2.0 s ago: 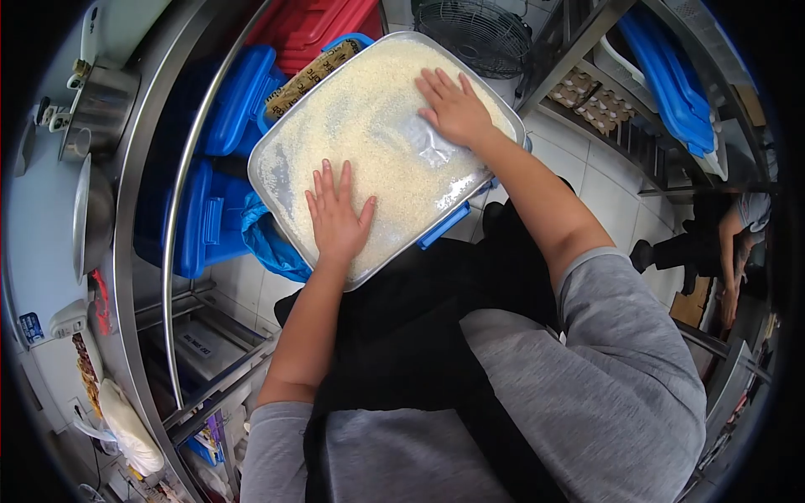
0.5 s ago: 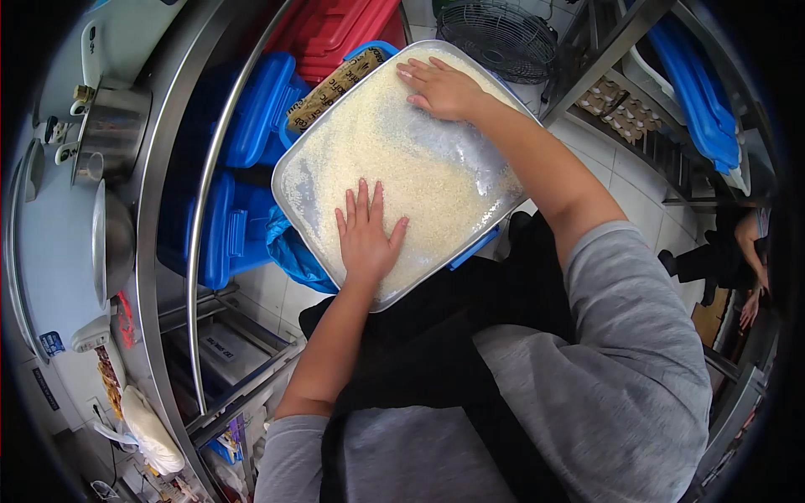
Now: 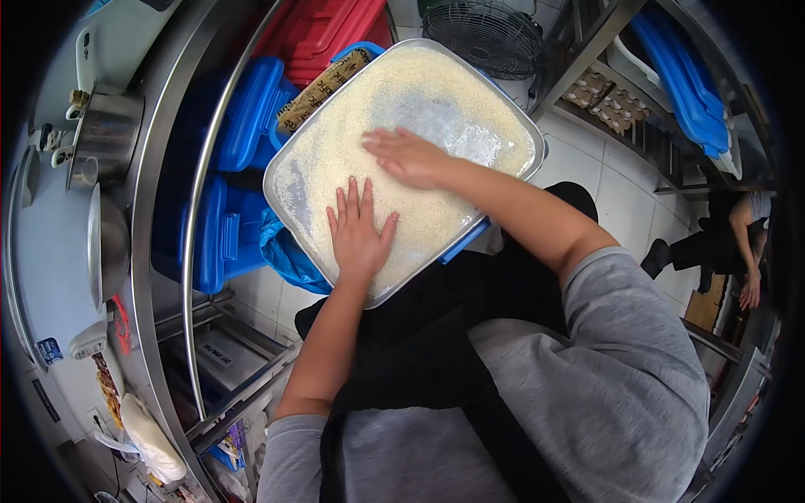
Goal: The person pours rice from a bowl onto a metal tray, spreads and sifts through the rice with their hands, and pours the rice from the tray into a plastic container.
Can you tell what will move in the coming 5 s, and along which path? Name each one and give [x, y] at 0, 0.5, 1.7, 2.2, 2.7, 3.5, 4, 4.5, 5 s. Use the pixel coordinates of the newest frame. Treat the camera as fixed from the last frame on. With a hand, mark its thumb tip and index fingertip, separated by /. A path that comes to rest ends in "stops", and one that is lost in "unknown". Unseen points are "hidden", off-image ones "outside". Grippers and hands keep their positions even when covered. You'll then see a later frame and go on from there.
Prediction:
right hand: [380, 162]/[365, 141] [408, 130]/[397, 104] [469, 125]/[464, 93] [407, 96]/[405, 65] [393, 132]/[384, 108] [393, 78]/[393, 63] [379, 153]/[368, 133] [421, 122]/[418, 100] [433, 118]/[429, 95]

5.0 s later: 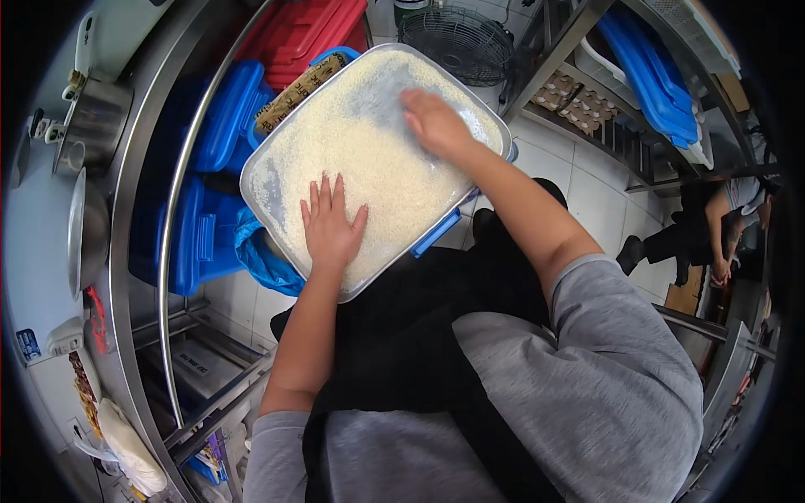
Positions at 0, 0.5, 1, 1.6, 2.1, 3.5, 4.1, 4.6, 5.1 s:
right hand: [405, 116]/[401, 94] [360, 163]/[356, 135] [351, 147]/[341, 120] [366, 115]/[363, 89] [362, 117]/[357, 92] [372, 160]/[359, 133] unknown

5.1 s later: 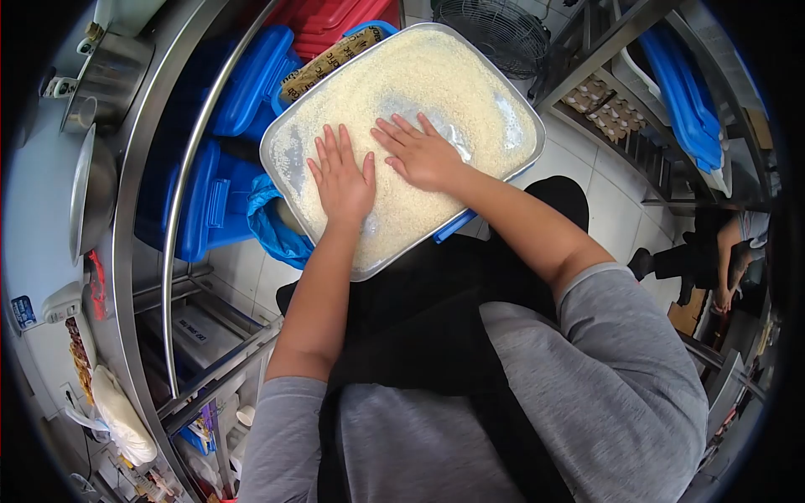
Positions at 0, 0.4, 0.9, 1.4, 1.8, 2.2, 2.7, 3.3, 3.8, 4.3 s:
left hand: [370, 155]/[341, 125] [366, 127]/[348, 102] [352, 138]/[324, 119] [379, 172]/[353, 141] [410, 139]/[382, 105] [411, 143]/[386, 111] [397, 167]/[372, 134] [436, 159]/[414, 126] [414, 169]/[388, 133] [396, 183]/[370, 148]
right hand: [390, 161]/[377, 131] [370, 121]/[359, 93] [394, 104]/[386, 78] [400, 155]/[389, 125] [432, 104]/[430, 74] [409, 129]/[402, 100] [396, 138]/[392, 110] [427, 143]/[421, 112] stops

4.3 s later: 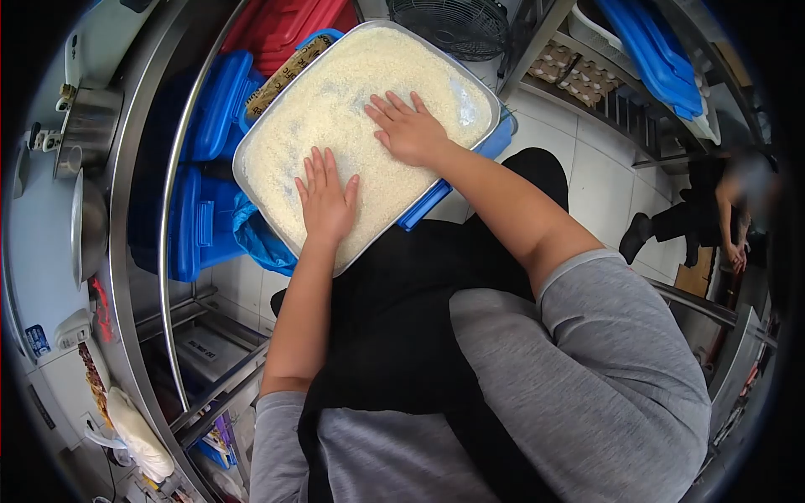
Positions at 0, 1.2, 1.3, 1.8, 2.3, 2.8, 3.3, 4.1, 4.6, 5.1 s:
left hand: [356, 179]/[327, 151] [348, 179]/[312, 156] [346, 179]/[308, 158] [350, 195]/[317, 169] [366, 192]/[334, 161] unknown
right hand: [378, 132]/[369, 106] [368, 123]/[360, 96] [368, 123]/[360, 95] [384, 140]/[376, 110] [364, 161]/[355, 131] [348, 168]/[327, 145] [347, 188]/[327, 165] [270, 160]/[255, 138] [287, 135]/[272, 115] [320, 106]/[310, 83]

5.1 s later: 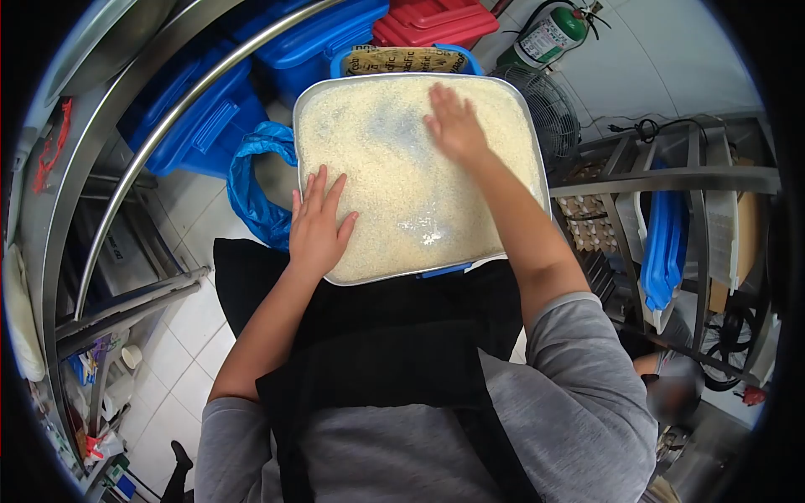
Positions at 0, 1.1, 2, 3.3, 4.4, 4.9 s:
right hand: [426, 117]/[432, 89] [447, 171]/[446, 140] [461, 172]/[468, 144] [423, 178]/[437, 149] [476, 175]/[487, 147] [460, 139]/[461, 113]

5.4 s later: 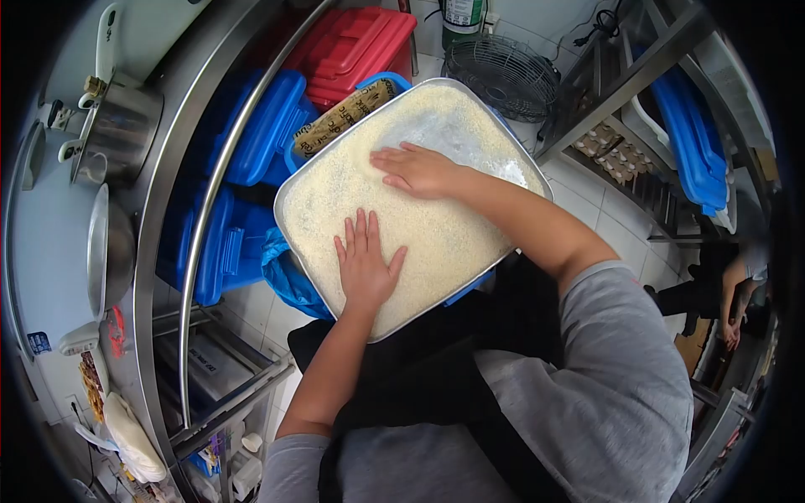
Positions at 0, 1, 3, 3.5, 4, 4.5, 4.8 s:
metal tray of rice: [410, 204] [410, 204] [410, 204] [410, 204] [411, 203] [373, 232] [343, 256]
right hand: [387, 177]/[377, 152] [442, 237]/[435, 200] [391, 213]/[374, 218] [506, 130]/[421, 122] [527, 150]/[525, 137] [499, 195]/[499, 183] [430, 252]/[423, 225]

